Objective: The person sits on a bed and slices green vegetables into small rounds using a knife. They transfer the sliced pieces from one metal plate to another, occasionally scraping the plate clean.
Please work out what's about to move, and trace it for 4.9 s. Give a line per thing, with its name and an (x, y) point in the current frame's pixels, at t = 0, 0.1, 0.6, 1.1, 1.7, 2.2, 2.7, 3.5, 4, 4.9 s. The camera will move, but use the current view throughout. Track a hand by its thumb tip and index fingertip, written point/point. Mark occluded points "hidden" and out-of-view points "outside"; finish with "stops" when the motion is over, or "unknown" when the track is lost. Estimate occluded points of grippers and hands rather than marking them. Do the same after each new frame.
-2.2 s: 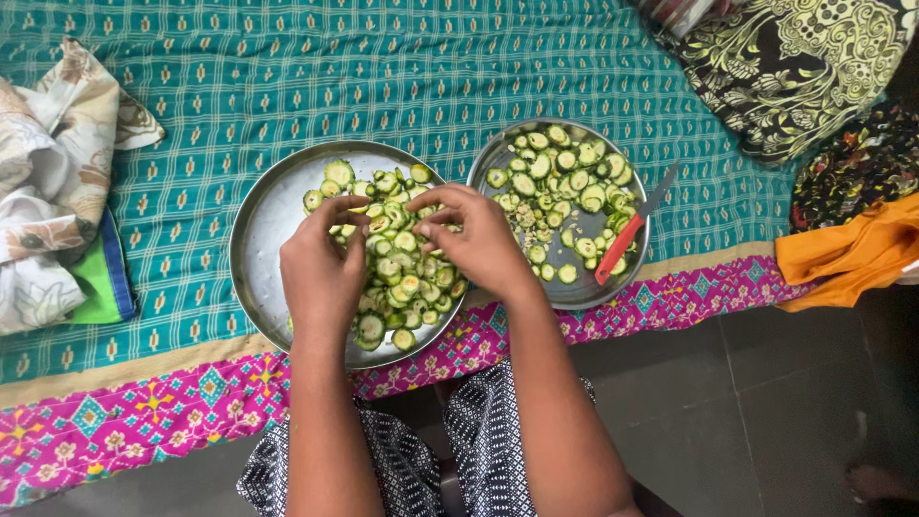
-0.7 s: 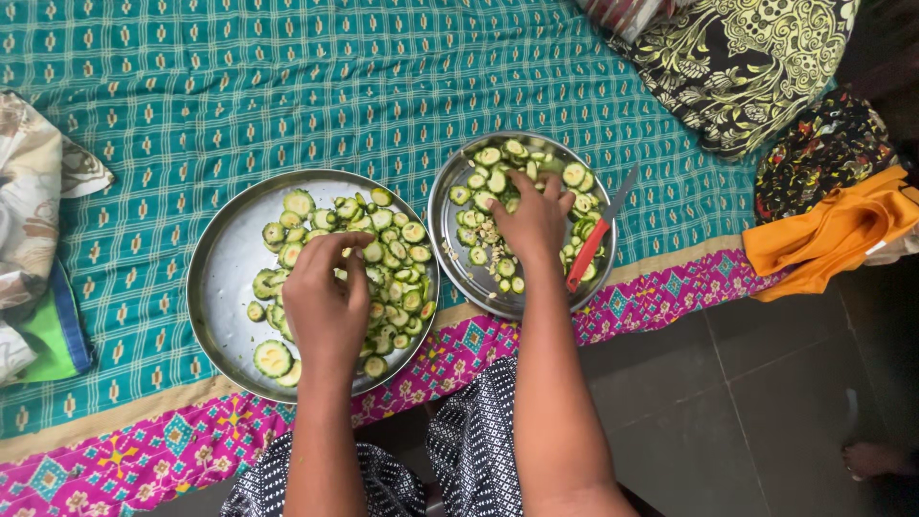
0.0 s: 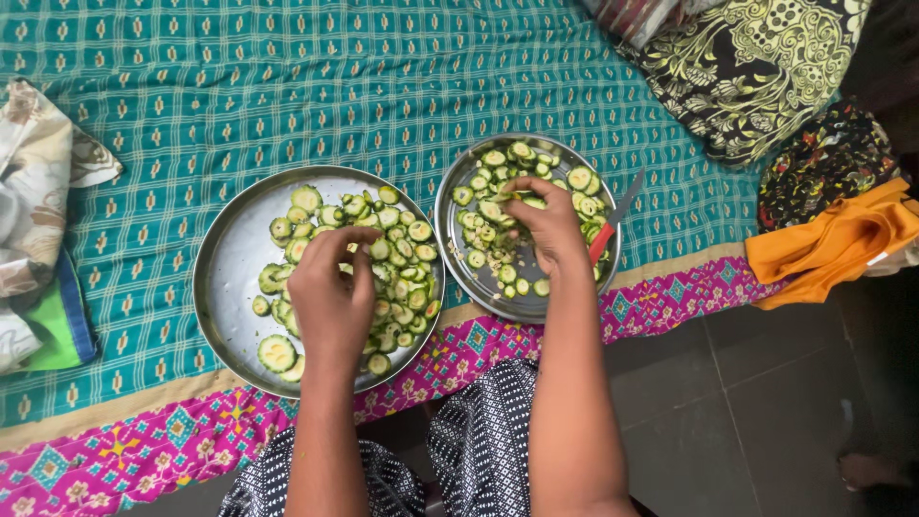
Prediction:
handful of green vegetable slices: (514, 205) (505, 205) (367, 237) (345, 252) (331, 261) hidden hidden hidden hidden hidden
dark green vegetable end slice: hidden hidden hidden (338, 223) (325, 235) (338, 239) (332, 239) (221, 286) (253, 255) (253, 255)
left hand: (363, 246)/(373, 234) (366, 241)/(375, 233) (339, 241)/(341, 224) (331, 259)/(316, 228) (327, 254)/(305, 231) (336, 251)/(321, 234) (335, 250)/(321, 233) (219, 288)/(198, 275) (191, 288)/(178, 269) (383, 248)/(397, 232)
right hand: (501, 204)/(503, 190) (484, 206)/(488, 193) (380, 261)/(350, 209) (359, 261)/(349, 216) (361, 251)/(341, 224) (359, 244)/(348, 228) (389, 226)/(369, 225) (422, 212)/(406, 205) (452, 200)/(438, 191) (473, 188)/(496, 153)

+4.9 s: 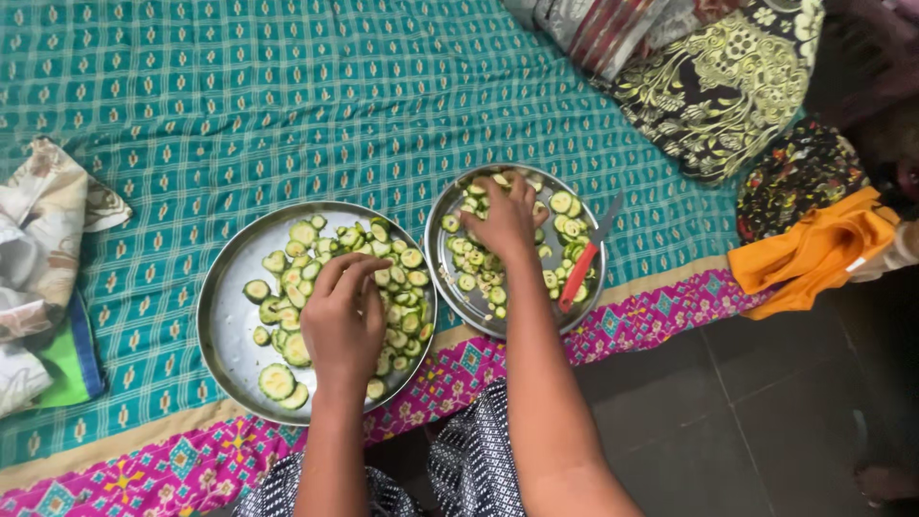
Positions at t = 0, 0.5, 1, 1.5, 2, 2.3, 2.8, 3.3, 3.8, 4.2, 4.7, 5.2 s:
smaller steel plate: (515, 251) (515, 251) (515, 251) (515, 251) (515, 251) (515, 251) (515, 251) (515, 251) (515, 251) (515, 251) (353, 202) (215, 288)
red-handled knife: (590, 251) (590, 251) (590, 251) (590, 251) (590, 251) (590, 251) (590, 251) (591, 247) (628, 261) (623, 266) (608, 277) (608, 277)
handful of green vegetable slices: (503, 190) (496, 204) (494, 212) (455, 229) (340, 273) (343, 277) hidden hidden hidden hidden hidden hidden
loose vegetable slices with seeds: hidden hidden hidden hidden (508, 254) (508, 254) (508, 254) (508, 254) (508, 254) (508, 254) (358, 214) (222, 291)
left hand: (369, 277)/(382, 262) (362, 275)/(377, 259) (359, 273)/(372, 259) (312, 261)/(318, 250) (320, 276)/(321, 255) (323, 291)/(317, 256) (306, 276)/(313, 259) (311, 274)/(316, 256) (309, 276)/(316, 256) (312, 271)/(320, 253) (255, 272)/(235, 232) (99, 332)/(85, 292)
right hand: (459, 216)/(479, 182) (457, 237)/(468, 198) (482, 228)/(485, 208) (452, 238)/(453, 214) (361, 273)/(326, 238) (360, 272)/(341, 247) (362, 283)/(332, 260) (560, 258)/(586, 218) (617, 273)/(623, 251) (608, 260)/(611, 258) (501, 217)/(509, 203) (298, 241)/(292, 195)

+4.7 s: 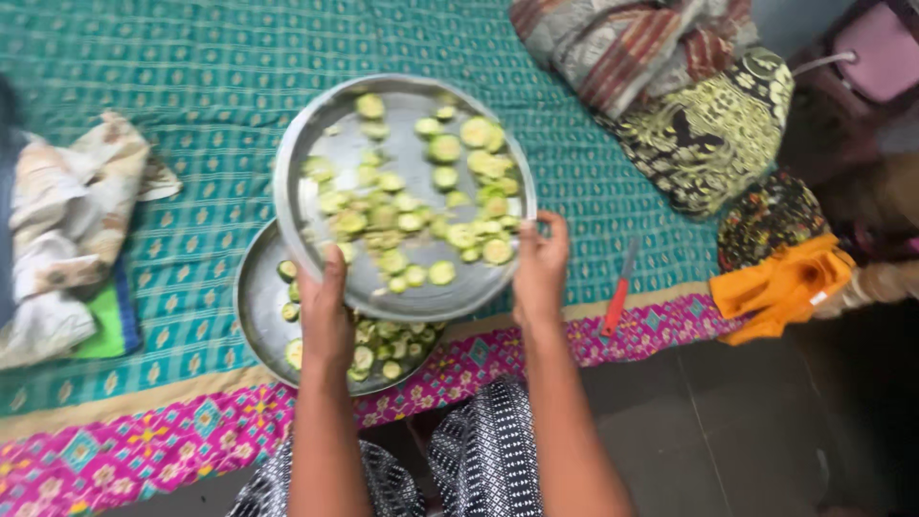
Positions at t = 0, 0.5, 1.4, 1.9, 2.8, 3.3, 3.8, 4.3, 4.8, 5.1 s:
smaller steel plate: (405, 198) (286, 257) (262, 231) (223, 218) (218, 207) (204, 201) (228, 196) (214, 195) (308, 202) (337, 203)
loose vegetable slices with seeds: (408, 208) (290, 261) (264, 249) (226, 243) (211, 236) (204, 235) (214, 224) (205, 226) (288, 225) (312, 232)
left hand: (320, 247)/(300, 215) (181, 286)/(169, 252) (166, 278)/(147, 240) (130, 294)/(96, 263) (137, 291)/(106, 260) (133, 301)/(90, 275) (158, 303)/(122, 272) (150, 302)/(108, 274) (215, 265)/(190, 220) (241, 270)/(206, 228)
right hand: (525, 227)/(533, 216) (358, 225)/(358, 185) (390, 240)/(378, 218) (386, 276)/(374, 268) (358, 283)/(348, 269) (389, 276)/(368, 267) (319, 302)/(321, 274) (376, 271)/(370, 262) (361, 229)/(361, 191) (368, 211)/(378, 164)

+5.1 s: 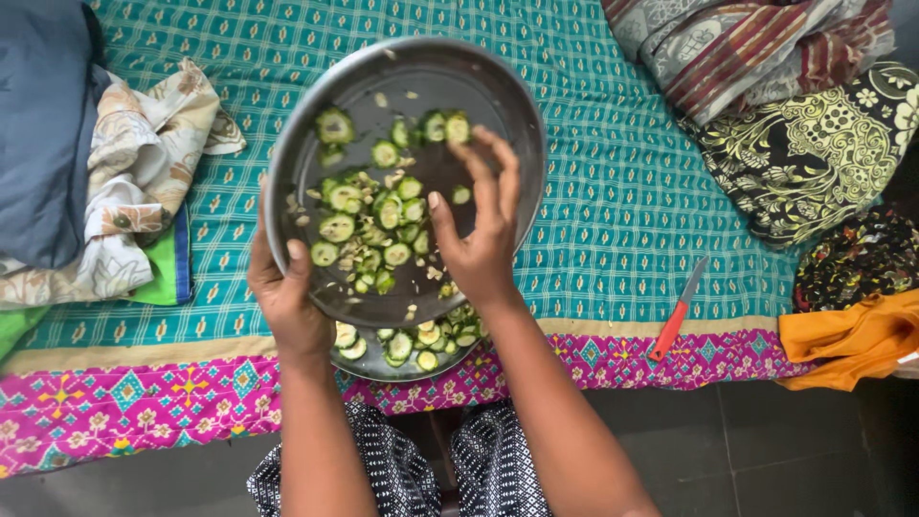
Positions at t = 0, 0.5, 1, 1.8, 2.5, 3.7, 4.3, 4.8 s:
smaller steel plate: (405, 181) (387, 164) (398, 187) (355, 201) (347, 210) (363, 171) (367, 171) (387, 192)
loose vegetable slices with seeds: (376, 208) (371, 259) (353, 254) hidden hidden hidden hidden hidden
left hand: (300, 238)/(269, 188) (278, 233)/(250, 187) (278, 237)/(253, 210) (232, 241)/(221, 250) (233, 246)/(232, 260) (234, 257)/(223, 240) (226, 270)/(213, 237) (256, 255)/(238, 218)
right hand: (436, 193)/(456, 144) (396, 233)/(379, 191) (383, 255)/(367, 233) (515, 282)/(517, 267) (475, 335)/(491, 316) (376, 272)/(371, 258) (408, 265)/(383, 246) (317, 211)/(311, 106)

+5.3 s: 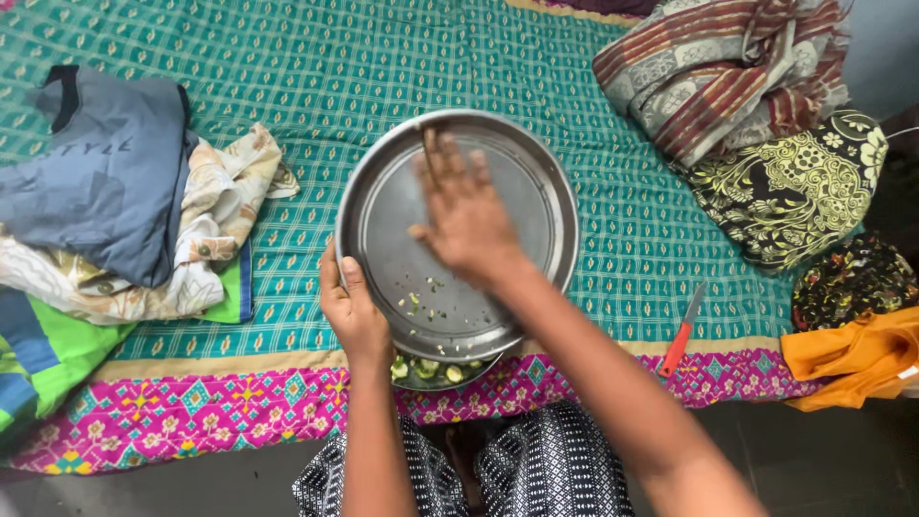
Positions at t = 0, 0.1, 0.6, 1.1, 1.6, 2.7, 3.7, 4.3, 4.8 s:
smaller steel plate: (457, 234) (456, 239) (455, 239) (400, 298) (266, 482) outside outside outside outside
left hand: (345, 256)/(345, 232) (345, 257)/(347, 232) (323, 265)/(327, 236) (238, 334)/(235, 295) outside outside outside (131, 511)/outside outside
right hand: (408, 226)/(421, 151) (379, 265)/(379, 193) (480, 259)/(489, 191) (384, 395)/(333, 324) (282, 385)/(190, 359) outside (42, 395)/(32, 307) outside (134, 339)/(128, 318)

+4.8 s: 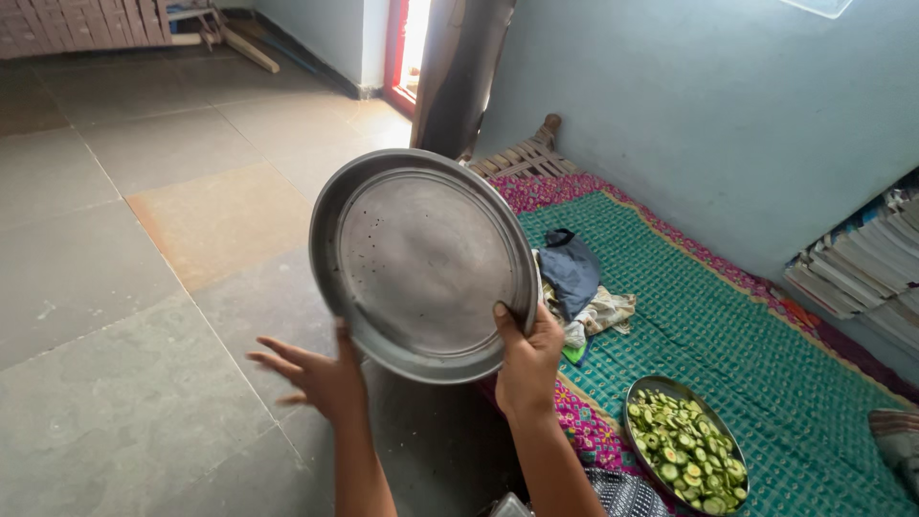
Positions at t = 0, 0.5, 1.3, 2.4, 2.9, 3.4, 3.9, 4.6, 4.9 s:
smaller steel plate: (425, 266) (398, 293) (411, 335) (356, 328) (298, 335) (556, 307) (619, 367) (646, 372) (646, 372)
left hand: (342, 315)/(275, 324) (289, 336)/(308, 351) (290, 356)/(312, 341) (307, 360)/(310, 342) (335, 381)/(230, 384) (336, 396)/(294, 367) (477, 403)/(475, 384) (532, 355)/(535, 346) (571, 358)/(583, 346)
right hand: (498, 308)/(499, 300) (381, 297)/(416, 239) (344, 388)/(322, 350) (408, 354)/(428, 301) (397, 388)/(382, 358) (625, 349)/(640, 338) (662, 398)/(678, 395) (687, 430)/(721, 422) (697, 419)/(707, 407)

